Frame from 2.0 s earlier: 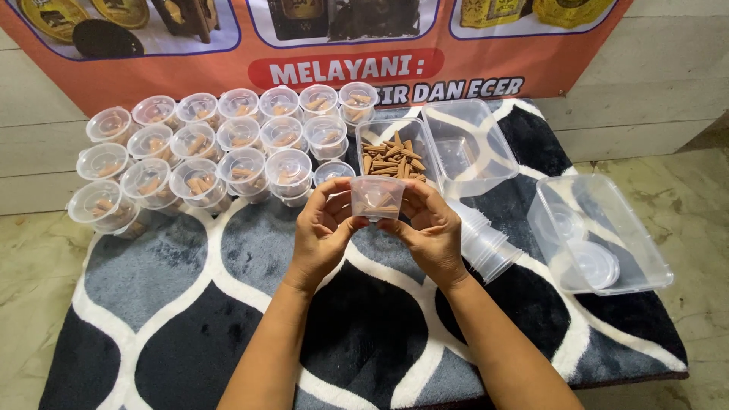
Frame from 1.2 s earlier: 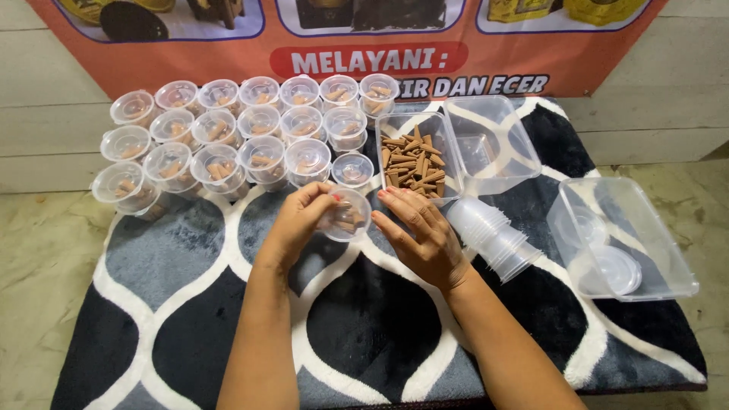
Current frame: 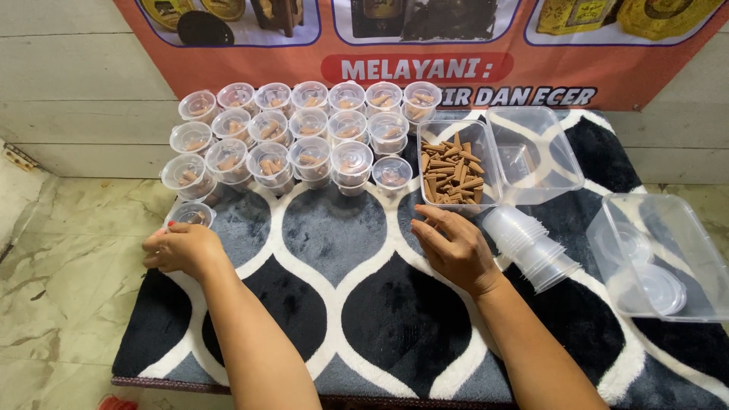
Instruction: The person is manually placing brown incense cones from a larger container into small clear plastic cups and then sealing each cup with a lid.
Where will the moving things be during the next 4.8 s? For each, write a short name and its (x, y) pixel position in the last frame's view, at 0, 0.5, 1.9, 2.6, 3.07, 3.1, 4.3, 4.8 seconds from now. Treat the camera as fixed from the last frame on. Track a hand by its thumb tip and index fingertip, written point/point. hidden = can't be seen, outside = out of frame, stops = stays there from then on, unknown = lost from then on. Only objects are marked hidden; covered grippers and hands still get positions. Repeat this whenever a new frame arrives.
small clear plastic cup: (549, 266) (549, 266) (557, 259) (426, 242) (422, 232) (422, 232) (412, 228) (422, 228)
left hand: (172, 231)/(164, 234) (187, 191)/(149, 201) (455, 266)/(437, 201) (421, 277)/(425, 226) (428, 269)/(420, 218) (428, 268)/(419, 217) (418, 260)/(416, 213) (426, 264)/(414, 216)
right hand: (418, 225)/(410, 225) (471, 244)/(477, 240) (550, 290)/(546, 283) (463, 179)/(447, 174) (451, 176)/(449, 182) (451, 176)/(448, 183) (421, 244)/(425, 240) (465, 187)/(454, 197)

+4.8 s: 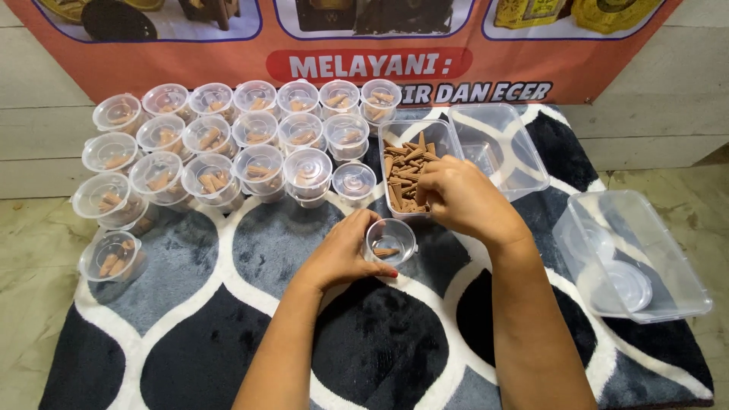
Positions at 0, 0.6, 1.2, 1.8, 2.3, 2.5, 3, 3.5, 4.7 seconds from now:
right hand: (432, 196)/(420, 206) (420, 166)/(409, 175) (412, 151)/(399, 158) (414, 156)/(407, 164) (393, 249)/(392, 257) (382, 256)/(393, 259) (374, 260)/(398, 246) (446, 169)/(436, 175) (408, 248)/(407, 260)

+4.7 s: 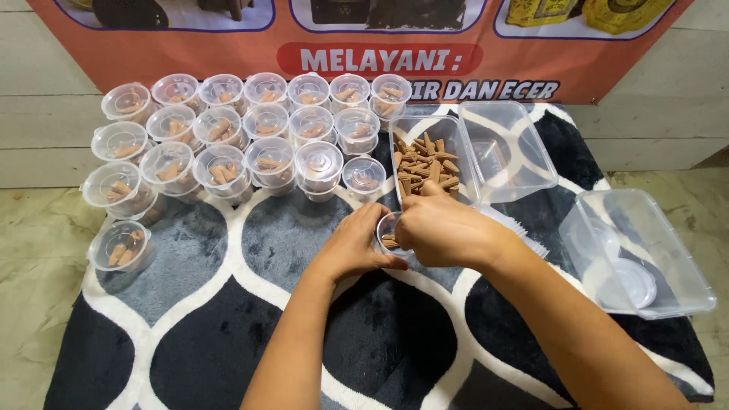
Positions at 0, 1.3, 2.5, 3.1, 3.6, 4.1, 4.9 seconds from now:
brown incense cone: hidden hidden hidden (407, 195) (391, 237) (392, 237) (396, 235)
right hand: (419, 243)/(418, 254) (426, 201)/(413, 219) (417, 163)/(412, 164) (428, 205)/(418, 212) (407, 255)/(408, 261) (403, 255)/(410, 262) (439, 158)/(426, 168)

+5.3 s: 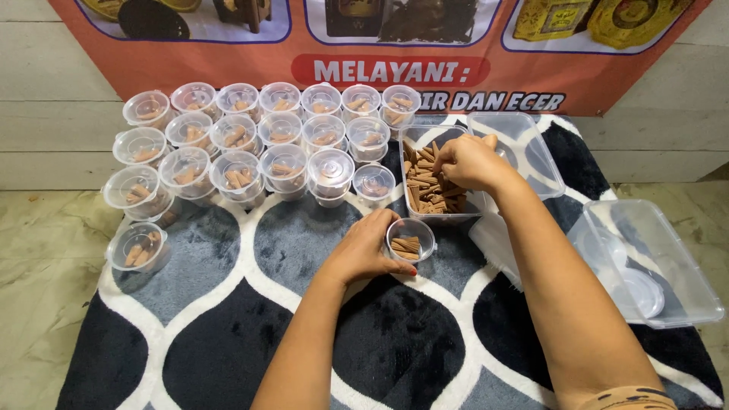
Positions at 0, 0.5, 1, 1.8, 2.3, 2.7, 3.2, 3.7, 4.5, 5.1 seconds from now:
small clear plastic cup: (409, 241) (408, 240) (403, 239) (403, 242) (404, 243) (404, 244) (405, 245) (408, 255) (423, 282) (430, 279)
stack of clear round lids: (638, 294) (638, 294) (638, 294) (621, 291) (628, 289) (649, 278) (539, 329) (528, 325) (508, 325) (519, 320)
brown incense cone: (440, 174) (420, 228) (413, 246) (441, 266) stops
left hand: (413, 278)/(399, 229) (413, 275)/(399, 226) (413, 274)/(398, 227) (409, 274)/(398, 231) (411, 277)/(396, 232) (411, 279)/(396, 232) (411, 280)/(396, 233) (415, 292)/(403, 241) (416, 319)/(419, 268) (423, 314)/(424, 264)
right hand: (448, 167)/(438, 173) (444, 237)/(432, 240) (417, 254)/(416, 261) (618, 298)/(628, 269) (614, 299)/(624, 265) (662, 287)/(678, 263) (541, 332)/(547, 295) (525, 342)/(549, 298) (489, 347)/(518, 316) (501, 336)/(517, 308)

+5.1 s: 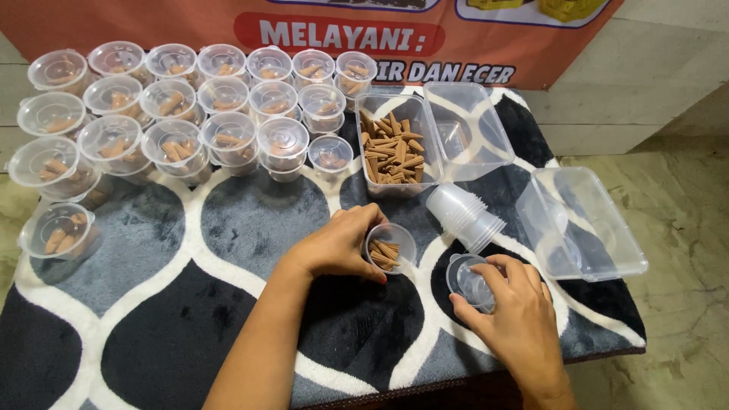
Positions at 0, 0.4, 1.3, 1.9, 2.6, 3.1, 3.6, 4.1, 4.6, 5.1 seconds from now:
small clear plastic cup: (388, 248) (388, 252) (392, 256) (396, 260) (401, 249) (396, 254) (390, 270) (388, 268) (392, 258) (389, 248)
stack of clear round lids: (472, 281) (508, 291) stops
clear round lid: (474, 279) (402, 255) (403, 256) (407, 262) (415, 250) (404, 254) (398, 271) (396, 271) (392, 255) (389, 244)
left hand: (382, 283)/(383, 234) (381, 285)/(382, 237) (384, 286)/(388, 242) (378, 281)/(402, 239) (389, 223)/(400, 245) (395, 219)/(397, 252) (393, 237)/(392, 260) (393, 222)/(389, 255) (396, 225)/(394, 244) (396, 203)/(412, 230)
right hand: (456, 299)/(470, 271) (395, 284)/(390, 253) (396, 285)/(387, 256) (410, 295)/(397, 263) (414, 283)/(408, 244) (403, 284)/(398, 254) (401, 295)/(392, 273) (400, 287)/(390, 274) (397, 271)/(393, 254) (389, 270)/(396, 241)

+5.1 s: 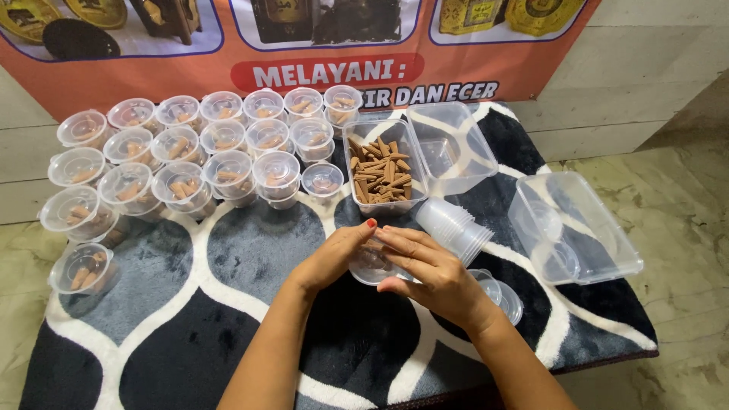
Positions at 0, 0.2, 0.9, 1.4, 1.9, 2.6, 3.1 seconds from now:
small clear plastic cup: (374, 262) (370, 263) (369, 272) (365, 272) (360, 266) (329, 223) (319, 178)
clear round lid: (374, 259) (370, 259) (369, 263) (365, 262) (359, 257) (327, 212) (318, 170)
left hand: (379, 219)/(399, 243) (382, 230)/(396, 255) (376, 231)/(382, 259) (370, 230)/(377, 260) (364, 225)/(379, 260) (300, 193)/(361, 234) (352, 240)/(362, 253)
right hand: (373, 283)/(376, 255) (370, 298)/(370, 253) (383, 269)/(365, 257) (377, 277)/(360, 270) (364, 278)/(347, 273) (341, 238)/(331, 222) (329, 181)/(322, 179)

